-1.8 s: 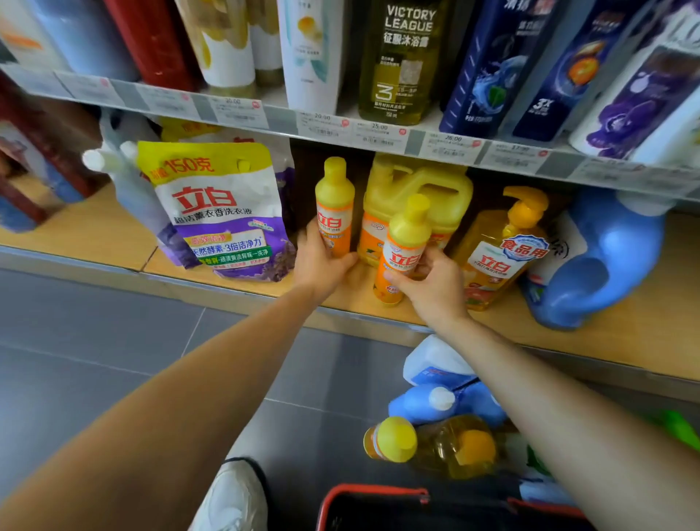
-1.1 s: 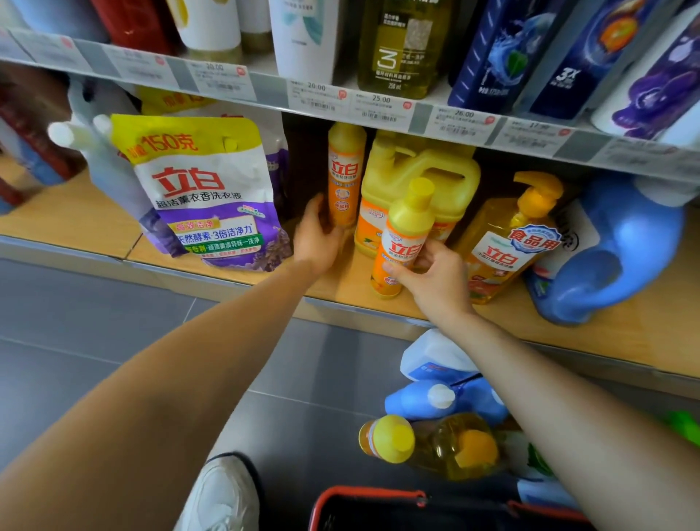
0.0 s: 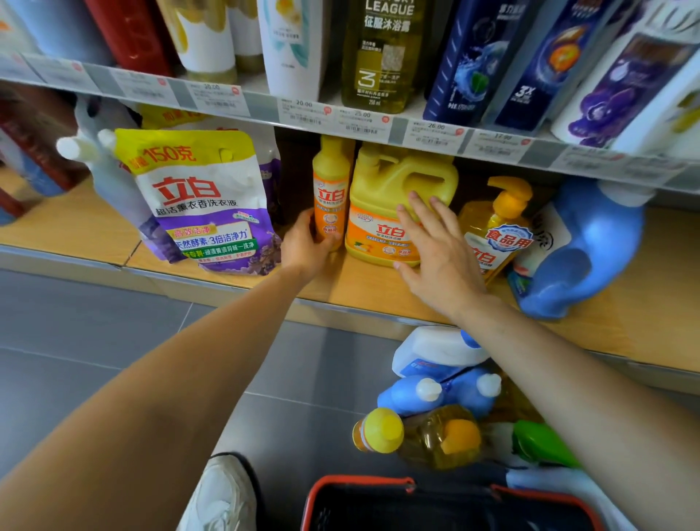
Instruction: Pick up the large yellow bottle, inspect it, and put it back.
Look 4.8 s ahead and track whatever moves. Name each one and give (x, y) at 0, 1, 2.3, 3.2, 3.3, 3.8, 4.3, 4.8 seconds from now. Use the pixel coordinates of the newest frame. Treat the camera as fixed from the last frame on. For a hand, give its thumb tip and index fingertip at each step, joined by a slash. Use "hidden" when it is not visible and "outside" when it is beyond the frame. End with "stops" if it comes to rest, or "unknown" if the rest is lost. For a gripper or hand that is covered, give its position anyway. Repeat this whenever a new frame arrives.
small yellow dish soap bottle: (330, 195) (344, 175) stops
small yellow dish soap bottle: (377, 431) (378, 432) (336, 226) (331, 223) stops
orange pump soap bottle: (494, 233) (494, 233) (494, 233) (494, 233) (494, 233) (514, 197) (501, 187) hidden
orange pump soap bottle: (441, 437) (451, 453) (477, 340) (517, 282) (513, 281) (479, 263) (481, 233) (484, 229)
orange pump soap bottle: (512, 403) (512, 403) (512, 403) (512, 403) (512, 403) (512, 403) (512, 403) (522, 392)
left hand: (339, 235)/(315, 211) (376, 426)/(385, 404) (336, 219)/(355, 180) (499, 302)/(486, 253) (496, 302)/(483, 257) (474, 280)/(454, 247) (472, 246)/(436, 253) (491, 359)/(493, 332)
right hand: (397, 261)/(403, 205) (457, 449)/(444, 423) (512, 276)/(533, 269) (538, 229)/(551, 197) (531, 235)/(541, 200) (517, 254)/(526, 210) (497, 200)/(510, 184) (552, 383)/(517, 344)

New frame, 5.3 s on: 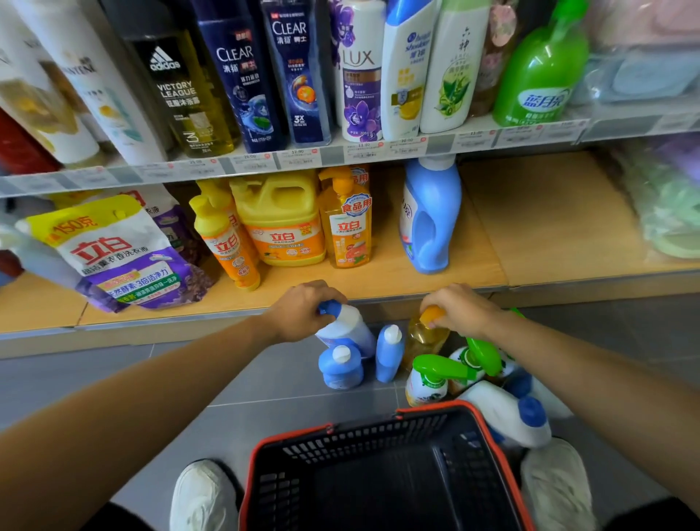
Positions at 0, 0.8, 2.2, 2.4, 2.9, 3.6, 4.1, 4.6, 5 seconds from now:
orange pump soap bottle: (427, 334) (362, 257) (362, 246) (360, 245) (361, 238) stops
large blue detergent jug: (431, 214) (431, 214) (418, 200) (418, 194) stops
small blue bottle with white cap: (340, 366) (340, 366) (340, 366) (340, 366) (346, 369) (335, 376) (335, 376) (390, 302) (419, 247)
small blue bottle with white cap: (389, 353) (389, 353) (389, 353) (389, 353) (388, 351) (387, 341) (399, 317) (458, 249) (464, 248)
white cleaner bottle with blue cap: (346, 327) (320, 326) (328, 331) stops
left hand: (331, 316)/(344, 300) (303, 316)/(307, 299) (371, 230)/(345, 214) (362, 244)/(342, 211) (345, 361)/(357, 350) (337, 372)/(328, 352) (332, 364)/(338, 357) (387, 282)/(397, 263) (413, 224)/(424, 213)
right hand: (428, 325)/(421, 311) (362, 219)/(367, 209) (409, 259)/(408, 229) (403, 258)/(404, 224) (376, 338)/(386, 321) (394, 339)/(387, 322) (414, 296)/(406, 287) (467, 229)/(469, 225) (459, 223)/(457, 210)

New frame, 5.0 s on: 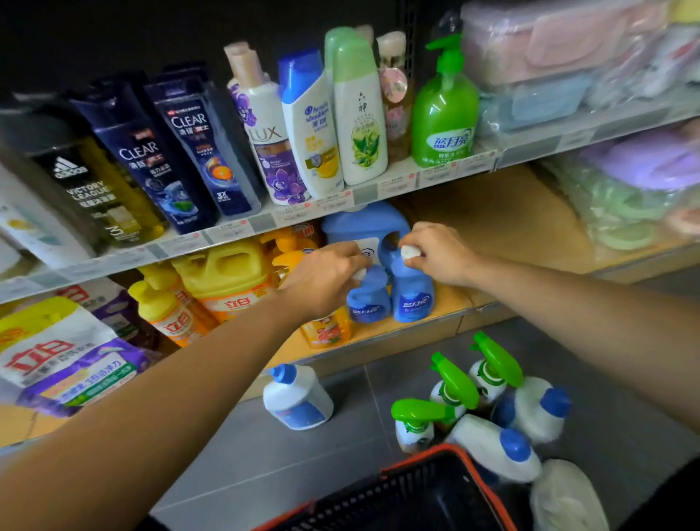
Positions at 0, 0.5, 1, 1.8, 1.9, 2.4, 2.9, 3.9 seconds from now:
small blue bottle with white cap: (369, 294) (374, 297) (366, 272) stops
small blue bottle with white cap: (411, 288) (427, 280) stops
spray bottle with green trigger: (452, 389) (452, 389) (458, 389) (436, 346) (430, 335) (432, 294) (482, 284) (535, 264)
spray bottle with green trigger: (492, 369) (492, 369) (497, 371) (511, 265) (498, 254) (476, 254) (505, 245) (487, 254)
left hand: (359, 272)/(369, 258) (367, 301)/(378, 271) (446, 378)/(457, 349) (432, 322)/(421, 311) (424, 300)/(411, 294) (425, 252)/(416, 253) (458, 224)/(452, 231) (478, 227)/(466, 205)
right hand: (407, 260)/(403, 248) (433, 287)/(429, 250) (479, 361)/(468, 336) (523, 223)/(519, 221) (510, 216)/(507, 214) (495, 208)/(495, 212) (512, 248)/(500, 213) (520, 285)/(531, 250)

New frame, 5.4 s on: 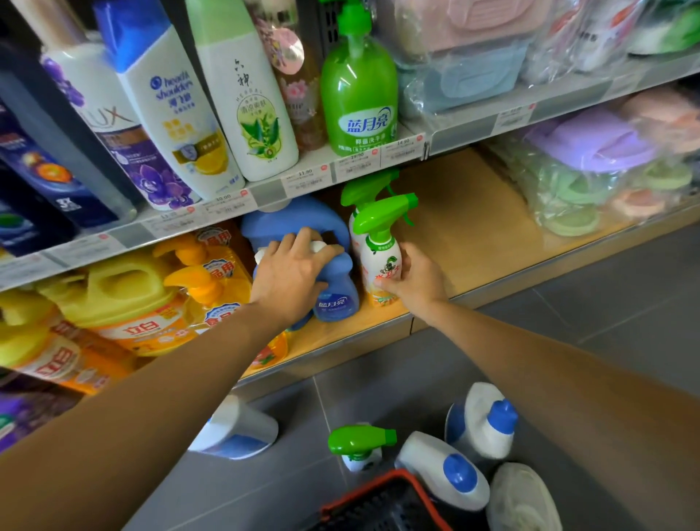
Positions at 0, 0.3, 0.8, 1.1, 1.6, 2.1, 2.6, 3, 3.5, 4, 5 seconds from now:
spray bottle with green trigger: (359, 447) (359, 447) (359, 447) (362, 445) (367, 355) (387, 279) (396, 273) (385, 279) (394, 266) (391, 270) (384, 272)
spray bottle with green trigger: (381, 252) (373, 244) (366, 200) stops
white cleaner bottle with blue cap: (485, 422) (485, 422) (485, 422) (488, 428) (471, 364) (471, 234) (455, 226) (454, 221) (435, 209) (422, 202) (427, 224)
left hand: (322, 281)/(335, 243) (320, 286)/(330, 234) (368, 418)/(364, 393) (359, 456)/(354, 430) (358, 337)/(350, 306) (388, 253)/(372, 222) (388, 245)/(383, 214) (382, 254)/(378, 202) (392, 281)/(391, 202) (388, 292)/(389, 210) (229, 438)/(233, 389)
right hand: (374, 287)/(389, 258) (368, 280)/(383, 244) (468, 414)/(454, 377) (499, 434)/(488, 416) (478, 293)/(493, 307) (472, 179)/(471, 183) (452, 178)/(451, 178) (449, 254)/(483, 197) (424, 232)/(446, 212) (420, 226)/(441, 198) (458, 490)/(439, 456)

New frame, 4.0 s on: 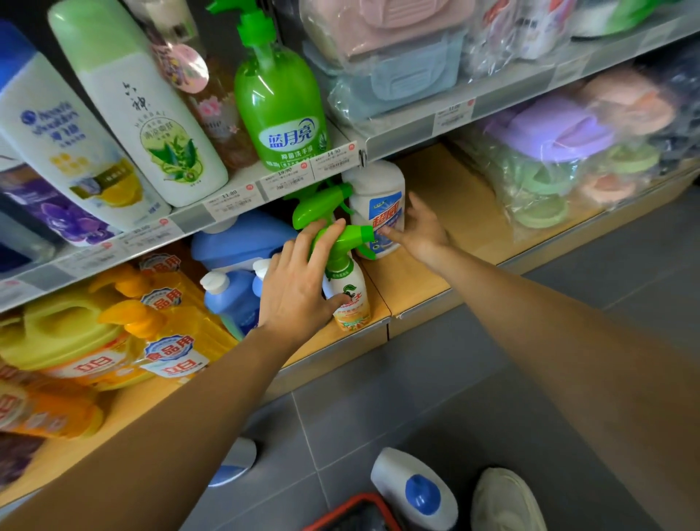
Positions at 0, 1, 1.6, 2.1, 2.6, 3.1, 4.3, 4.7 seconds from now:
white cleaner bottle with blue cap: (233, 461) (233, 461) (226, 477) (303, 450) (304, 437) (314, 418) (426, 257) (407, 250)
white cleaner bottle with blue cap: (376, 208) (333, 249) (333, 249) (333, 249) (333, 249) (333, 249) hidden hidden
white cleaner bottle with blue cap: (415, 490) (413, 496) (409, 434) (408, 271) (403, 252) (403, 236) (375, 194) (375, 194)
left hand: (346, 305)/(336, 221) (188, 473)/(192, 421) (211, 474)/(212, 442) (301, 441)/(306, 425) (305, 421)/(287, 417) (310, 426)/(295, 385) (353, 268)/(340, 220) (336, 274)/(332, 225)
right hand: (381, 232)/(402, 200) (423, 513)/(405, 476) (406, 357)/(432, 373) (416, 202)/(433, 226) (401, 243)/(410, 200) (401, 244)/(437, 209) (434, 277)/(439, 233) (411, 263)/(416, 222)

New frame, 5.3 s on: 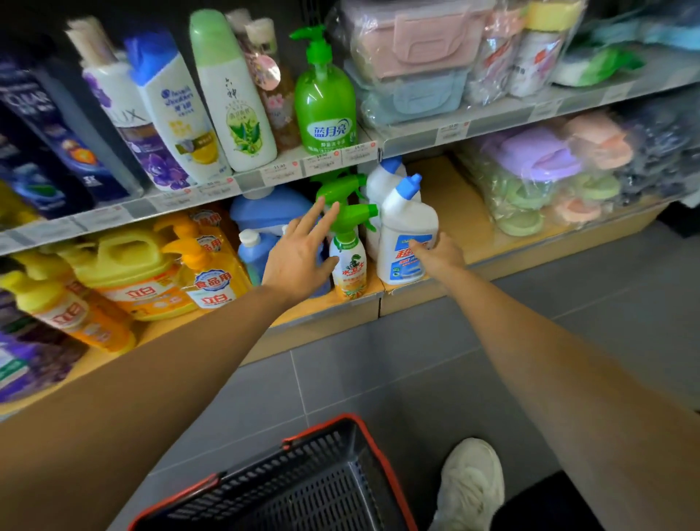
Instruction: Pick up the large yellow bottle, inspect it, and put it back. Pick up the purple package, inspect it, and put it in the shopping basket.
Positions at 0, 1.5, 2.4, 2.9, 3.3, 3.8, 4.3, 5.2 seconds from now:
small yellow dish soap bottle: (68, 314) outside outside outside stops
white cleaner bottle with blue cap: (406, 235) hidden (336, 240) stops
purple detergent refill pouch: (27, 367) outside (28, 355) (81, 305) (61, 379) (148, 361) (168, 361) (171, 328)
left hand: (335, 260)/(334, 205) outside outside outside (8, 321)/(10, 306) (24, 335)/(42, 296) (58, 350)/(73, 308) (98, 362)/(99, 342)
right hand: (409, 242)/(424, 239) (7, 354)/(22, 309) outside (97, 243)/(76, 237) (74, 295)/(61, 223) (96, 291)/(88, 298) (114, 302)/(109, 303) (117, 260)/(106, 258)

